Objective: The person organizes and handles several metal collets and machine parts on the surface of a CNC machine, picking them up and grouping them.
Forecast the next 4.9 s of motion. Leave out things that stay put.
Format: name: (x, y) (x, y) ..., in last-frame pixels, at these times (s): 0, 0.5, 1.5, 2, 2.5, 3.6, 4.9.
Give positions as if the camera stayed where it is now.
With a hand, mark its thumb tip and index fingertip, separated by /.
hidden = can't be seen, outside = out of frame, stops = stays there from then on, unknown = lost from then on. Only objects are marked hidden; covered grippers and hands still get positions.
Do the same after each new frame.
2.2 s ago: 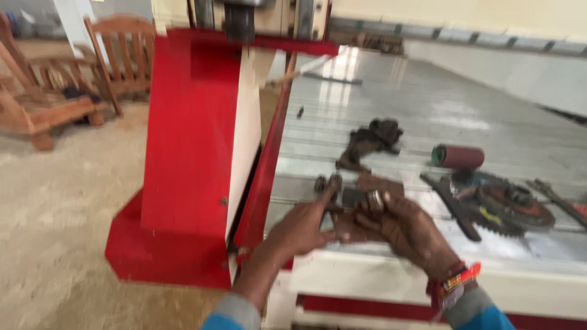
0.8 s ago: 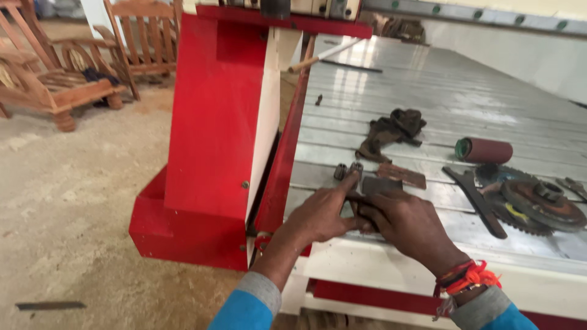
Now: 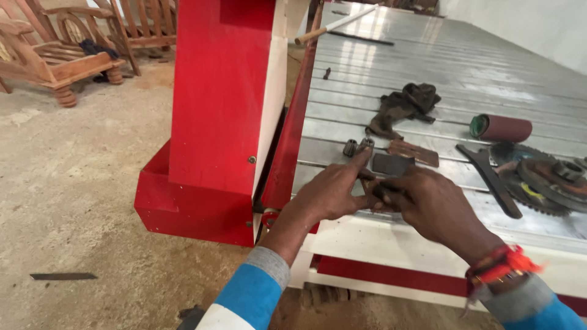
left hand: (380, 206)/(372, 147) (379, 212)/(371, 150) (382, 212)/(374, 152) (382, 216)/(374, 155) (380, 213)/(377, 154) (382, 213)/(375, 152) (382, 224)/(378, 162)
right hand: (385, 197)/(379, 185) (392, 198)/(386, 190) (393, 202)/(388, 196) (388, 198)/(388, 192) (385, 204)/(383, 192) (384, 191)/(380, 184) (384, 196)/(386, 184)

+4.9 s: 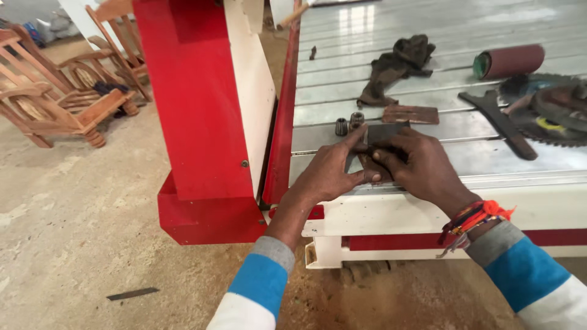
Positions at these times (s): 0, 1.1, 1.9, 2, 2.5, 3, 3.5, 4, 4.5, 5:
left hand: (381, 181)/(364, 121) (379, 169)/(367, 121) (384, 180)/(367, 122) (384, 180)/(366, 121) (383, 174)/(365, 114) (384, 177)/(362, 111) (385, 179)/(361, 114) (388, 183)/(366, 114) (384, 173)/(367, 106) (381, 177)/(362, 111)
right hand: (376, 153)/(376, 141) (389, 165)/(380, 154) (381, 157)/(376, 145) (384, 160)/(382, 152) (382, 158)/(374, 150) (384, 160)/(381, 155) (376, 161)/(375, 152) (385, 162)/(384, 156) (381, 160)/(376, 153) (388, 160)/(381, 155)

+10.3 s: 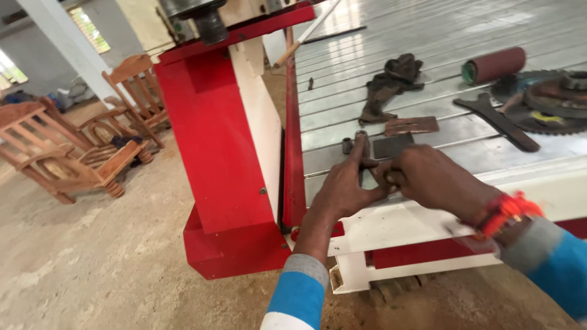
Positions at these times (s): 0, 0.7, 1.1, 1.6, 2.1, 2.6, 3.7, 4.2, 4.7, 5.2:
right hand: (390, 175)/(386, 171) (387, 180)/(384, 177) (388, 174)/(381, 170) (393, 175)/(387, 173) (384, 173)/(378, 167) (391, 177)/(384, 173) (386, 175)/(379, 172) (381, 171)/(376, 163) (384, 174)/(376, 169) (390, 177)/(381, 171)

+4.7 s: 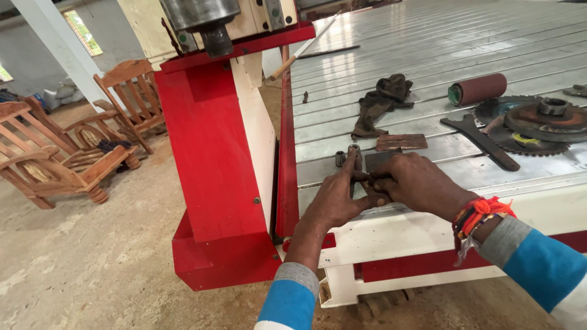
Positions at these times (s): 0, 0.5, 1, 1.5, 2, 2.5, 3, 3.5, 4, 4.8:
right hand: (381, 188)/(373, 182) (386, 191)/(378, 184) (379, 184)/(373, 177) (392, 193)/(382, 188) (382, 183)/(375, 176) (385, 187)/(377, 178) (379, 187)/(376, 181) (393, 193)/(382, 187) (385, 185)/(379, 178) (392, 195)/(378, 186)

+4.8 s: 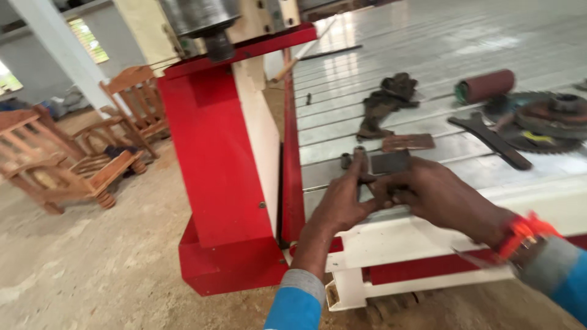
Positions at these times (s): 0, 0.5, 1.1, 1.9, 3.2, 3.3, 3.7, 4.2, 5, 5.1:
right hand: (397, 196)/(382, 188) (384, 190)/(379, 180) (392, 188)/(380, 179) (387, 186)/(378, 180) (378, 189)/(372, 180) (379, 189)/(374, 181) (390, 189)/(385, 187) (380, 187)/(370, 178) (385, 189)/(379, 184) (391, 193)/(376, 184)

